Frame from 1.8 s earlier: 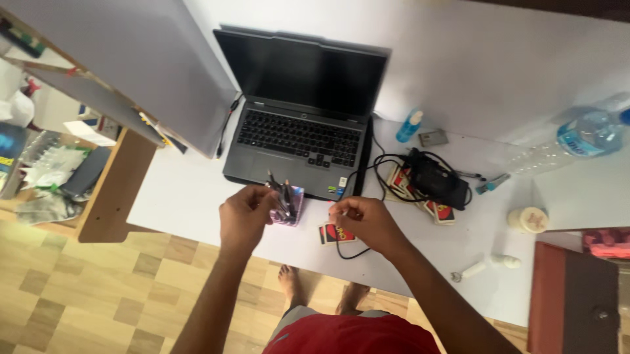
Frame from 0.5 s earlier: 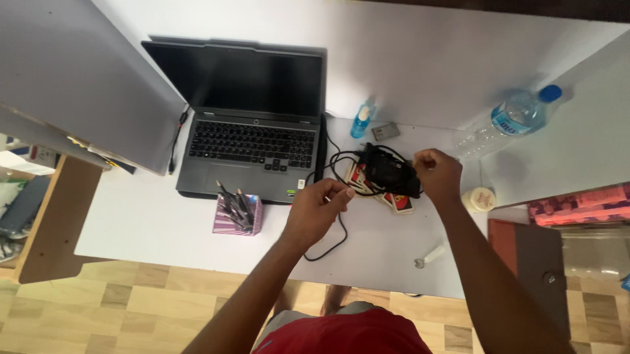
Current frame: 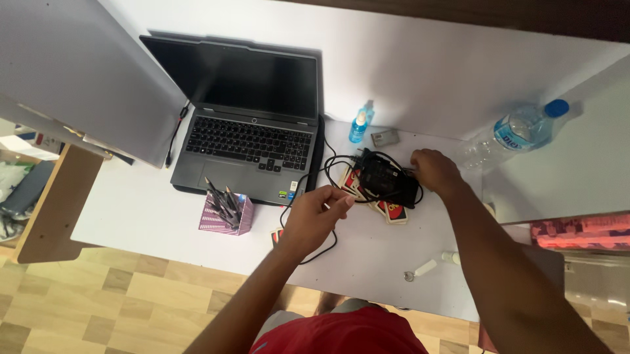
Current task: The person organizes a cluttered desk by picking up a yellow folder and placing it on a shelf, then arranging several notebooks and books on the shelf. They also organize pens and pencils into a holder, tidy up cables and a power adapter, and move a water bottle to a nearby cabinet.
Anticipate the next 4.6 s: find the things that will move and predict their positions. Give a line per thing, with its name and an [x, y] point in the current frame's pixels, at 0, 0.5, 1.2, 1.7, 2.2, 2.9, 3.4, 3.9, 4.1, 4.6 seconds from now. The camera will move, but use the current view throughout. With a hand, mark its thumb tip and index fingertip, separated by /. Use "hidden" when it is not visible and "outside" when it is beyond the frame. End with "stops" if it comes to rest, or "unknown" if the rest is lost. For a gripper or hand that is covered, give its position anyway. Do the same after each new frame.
black pen: hidden [409, 139] [262, 226] [117, 207] hidden hidden hidden hidden hidden hidden
clear pen with black cap: hidden [407, 149] [275, 243] [224, 235] [201, 228] [181, 204] hidden hidden hidden hidden
left hand: [351, 199]/[347, 203] [346, 201]/[343, 203] [272, 205]/[272, 206] [150, 190]/[151, 188] [168, 208]/[158, 198] [155, 212]/[158, 210] [194, 211]/[197, 209] [292, 225]/[292, 221] [315, 229]/[313, 225] [259, 225]/[179, 195]
right hand: [415, 172]/[415, 163] [407, 162]/[414, 160] [289, 236]/[292, 233] [243, 235]/[248, 237] [222, 233]/[231, 226] [210, 202]/[221, 189] [288, 217]/[291, 218] [408, 265]/[417, 279] [422, 269]/[431, 283] [385, 266]/[394, 276]

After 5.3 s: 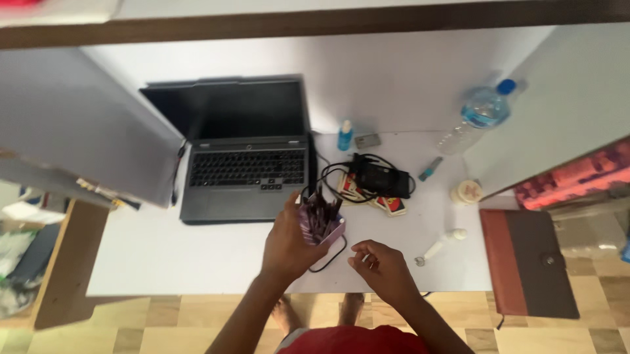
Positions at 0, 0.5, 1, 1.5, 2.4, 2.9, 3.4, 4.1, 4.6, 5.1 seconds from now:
pink striped pen holder: [322, 223] [399, 148] [430, 130] [453, 122] [455, 133] [463, 123] [503, 155] stops
clear water bottle with blue cap: [475, 117] [475, 117] [488, 113] [527, 173] [516, 200] [517, 202] [493, 258] [545, 350] outside hidden
left hand: [338, 236]/[292, 191] [413, 166]/[382, 116] [425, 148]/[425, 107] [441, 135]/[451, 99] [458, 153]/[429, 118] [464, 144]/[436, 122] [501, 286]/[505, 231] outside outside outside
right hand: [352, 261]/[355, 252] [492, 128]/[537, 92] [527, 92]/[538, 76] [595, 172]/[622, 157] [582, 210]/[610, 195] [579, 217]/[610, 205] [591, 249]/[598, 217] outside outside unknown

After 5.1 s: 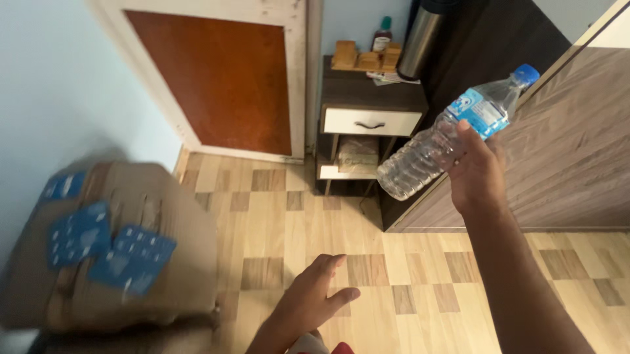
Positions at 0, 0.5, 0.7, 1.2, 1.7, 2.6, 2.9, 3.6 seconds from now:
clear water bottle with blue cap: [458, 133] [464, 88] [458, 85] [459, 85] [464, 87] [458, 40] hidden hidden
left hand: [356, 291]/[341, 258] [403, 165]/[393, 151] [412, 148]/[402, 136] [411, 141]/[400, 136] [409, 141]/[397, 138] [314, 105]/[305, 106] [199, 183]/[185, 182] unknown
right hand: [464, 128]/[462, 116] [454, 89]/[478, 80] [447, 88]/[470, 78] [443, 93]/[470, 87] [443, 107]/[466, 106] [340, 74]/[343, 76] [236, 139]/[238, 140] outside

